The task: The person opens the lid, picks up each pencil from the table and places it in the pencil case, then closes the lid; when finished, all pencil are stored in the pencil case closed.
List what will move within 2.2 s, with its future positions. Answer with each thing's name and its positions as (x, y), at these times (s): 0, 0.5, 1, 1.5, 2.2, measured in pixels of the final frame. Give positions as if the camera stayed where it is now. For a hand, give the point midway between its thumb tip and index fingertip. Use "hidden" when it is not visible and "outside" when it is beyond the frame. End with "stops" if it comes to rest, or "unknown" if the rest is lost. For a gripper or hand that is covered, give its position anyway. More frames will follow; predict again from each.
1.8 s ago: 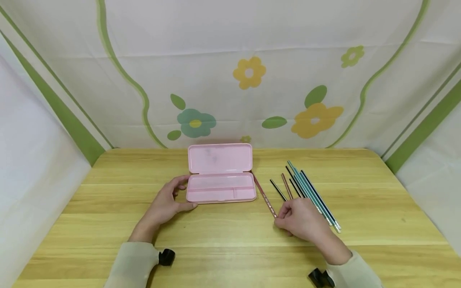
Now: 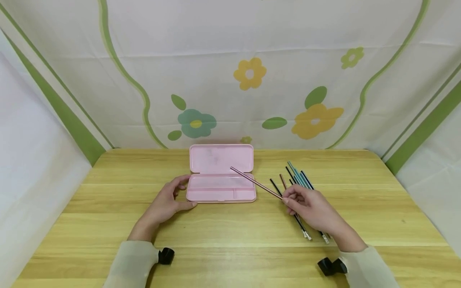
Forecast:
metallic pink pencil: (258, 184) (241, 179) (232, 177) (227, 179) (222, 178)
right hand: (284, 202) (271, 188) (261, 181) (252, 178) (247, 178)

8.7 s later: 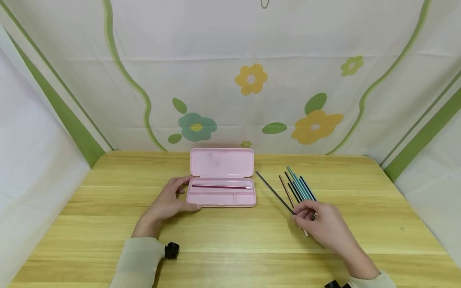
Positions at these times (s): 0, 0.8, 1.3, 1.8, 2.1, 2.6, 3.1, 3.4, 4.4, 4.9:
black pencil: (277, 196) (261, 197) (248, 191) (237, 188) (233, 189) (228, 190) (223, 187) stops
right hand: (294, 219) (283, 211) (271, 202) (261, 195) (255, 195) (247, 194) (242, 188) (244, 188) stops

